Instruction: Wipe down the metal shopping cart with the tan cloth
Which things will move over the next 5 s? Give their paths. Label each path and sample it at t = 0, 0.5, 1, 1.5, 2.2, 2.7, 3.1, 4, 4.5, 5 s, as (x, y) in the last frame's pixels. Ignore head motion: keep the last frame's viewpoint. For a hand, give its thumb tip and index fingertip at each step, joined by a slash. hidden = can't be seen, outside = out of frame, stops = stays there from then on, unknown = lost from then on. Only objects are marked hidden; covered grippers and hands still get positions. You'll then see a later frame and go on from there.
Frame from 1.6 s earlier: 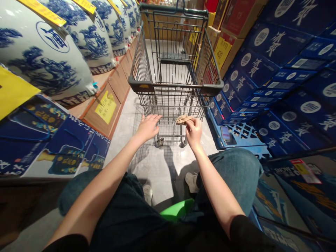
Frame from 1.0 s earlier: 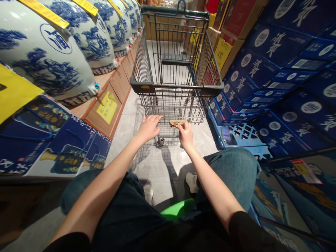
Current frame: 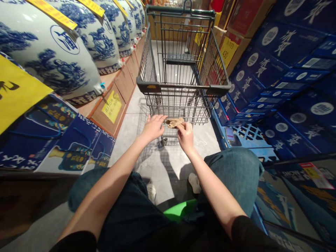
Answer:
tan cloth: (175, 122) (176, 122) (178, 123) (174, 129) (169, 125) (173, 127) (176, 129) (172, 119) (176, 122) (175, 120)
left hand: (162, 126)/(166, 116) (162, 126)/(166, 116) (161, 126)/(165, 116) (161, 126)/(164, 117) (159, 125)/(161, 119) (159, 123)/(160, 119) (160, 124)/(162, 117) (168, 126)/(169, 114) (169, 126)/(175, 124) (172, 125)/(175, 123)
right hand: (181, 129)/(174, 126) (181, 130)/(174, 127) (182, 129)/(175, 127) (178, 134)/(171, 130) (172, 132)/(167, 130) (176, 130)/(171, 130) (180, 134)/(174, 131) (177, 123)/(175, 120) (182, 108)/(175, 97) (184, 99)/(179, 81)

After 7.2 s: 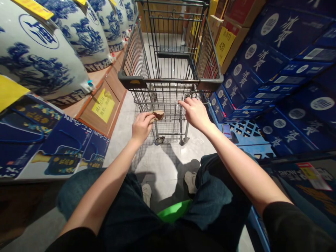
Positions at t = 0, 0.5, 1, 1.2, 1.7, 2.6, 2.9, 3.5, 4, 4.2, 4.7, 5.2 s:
tan cloth: (158, 115) (150, 122) (152, 119) (155, 121) (164, 120) (178, 121) (183, 118) (185, 123) (184, 123) (184, 124) (183, 125) (177, 124)
left hand: (151, 124)/(155, 120) (144, 126)/(148, 122) (145, 124)/(150, 120) (147, 124)/(152, 121) (158, 126)/(163, 120) (171, 124)/(176, 121) (176, 122)/(181, 120) (184, 126)/(187, 126) (191, 126)/(193, 122) (191, 125)/(194, 122) (180, 128)/(184, 127) (168, 127)/(174, 125)
right hand: (188, 110)/(178, 102) (190, 113)/(177, 106) (191, 113)/(178, 106) (190, 113)/(178, 106) (189, 114)/(178, 107) (187, 115)/(176, 107) (187, 114)/(176, 108) (188, 115)/(175, 108) (187, 116)/(175, 109) (185, 115)/(174, 109) (187, 117)/(175, 111) (188, 117)/(174, 111)

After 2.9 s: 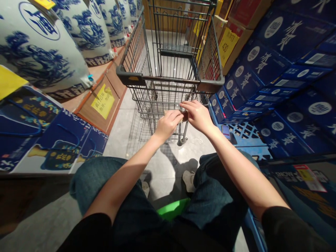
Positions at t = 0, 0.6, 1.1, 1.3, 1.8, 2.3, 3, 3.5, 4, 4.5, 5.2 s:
tan cloth: (183, 116) (185, 121) (184, 122) (184, 122) (183, 123) (177, 122) (160, 119) (151, 122) (148, 118) (146, 121) (141, 123)
left hand: (177, 120)/(181, 118) (184, 124)/(187, 125) (191, 124)/(193, 121) (191, 124)/(194, 121) (180, 126)/(184, 126) (168, 125)/(174, 123) (153, 124)/(160, 121) (143, 126)/(151, 121) (140, 124)/(148, 120) (142, 126)/(147, 122) (144, 123)/(140, 121)
right hand: (188, 113)/(177, 106) (189, 113)/(177, 105) (188, 114)/(176, 107) (186, 113)/(175, 107) (188, 116)/(176, 109) (189, 115)/(176, 109) (189, 116)/(176, 109) (189, 117)/(176, 110) (206, 116)/(201, 116) (194, 119)/(192, 116) (195, 119)/(192, 116)

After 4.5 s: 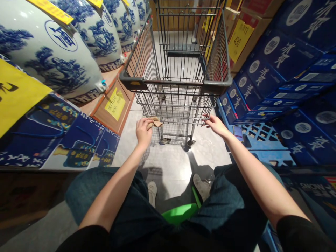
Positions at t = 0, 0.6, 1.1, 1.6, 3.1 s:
tan cloth: (154, 122) (150, 125) (150, 124) (148, 121) (160, 128)
left hand: (150, 128)/(155, 124) (152, 125)/(148, 123) (154, 126)/(150, 123) (152, 123)/(149, 118) (154, 117)/(152, 119)
right hand: (203, 121)/(201, 117) (203, 120)/(201, 117) (205, 120)/(202, 116) (205, 119)/(203, 115) (161, 125)/(157, 122)

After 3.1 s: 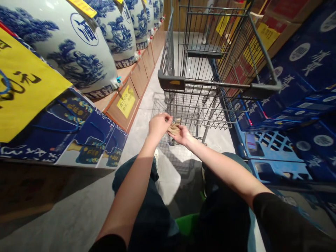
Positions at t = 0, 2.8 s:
tan cloth: (174, 129) (192, 127)
metal shopping cart: (205, 74) (211, 71)
left hand: (171, 117)/(168, 119) (183, 127)/(188, 119)
right hand: (175, 125)/(171, 123) (192, 125)/(195, 122)

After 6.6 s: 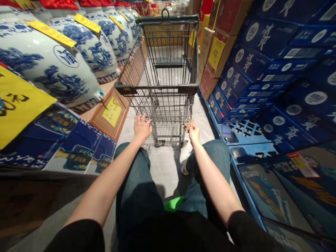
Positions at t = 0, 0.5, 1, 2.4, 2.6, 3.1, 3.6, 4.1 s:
tan cloth: (187, 125) (197, 105) (165, 107) (173, 115) (172, 101) (166, 107) (148, 103) (135, 90)
left hand: (150, 126)/(152, 121) (153, 129)/(158, 123) (157, 128)/(160, 124) (148, 116)/(150, 106) (149, 117)/(150, 106) (156, 117)/(153, 104) (146, 112)/(152, 102) (134, 101)/(137, 93)
right hand: (188, 126)/(186, 127) (196, 111)/(197, 100) (165, 116)/(158, 116) (174, 117)/(169, 114) (178, 109)/(171, 109) (174, 110)/(167, 105) (184, 86)/(185, 92) (187, 84)/(191, 94)

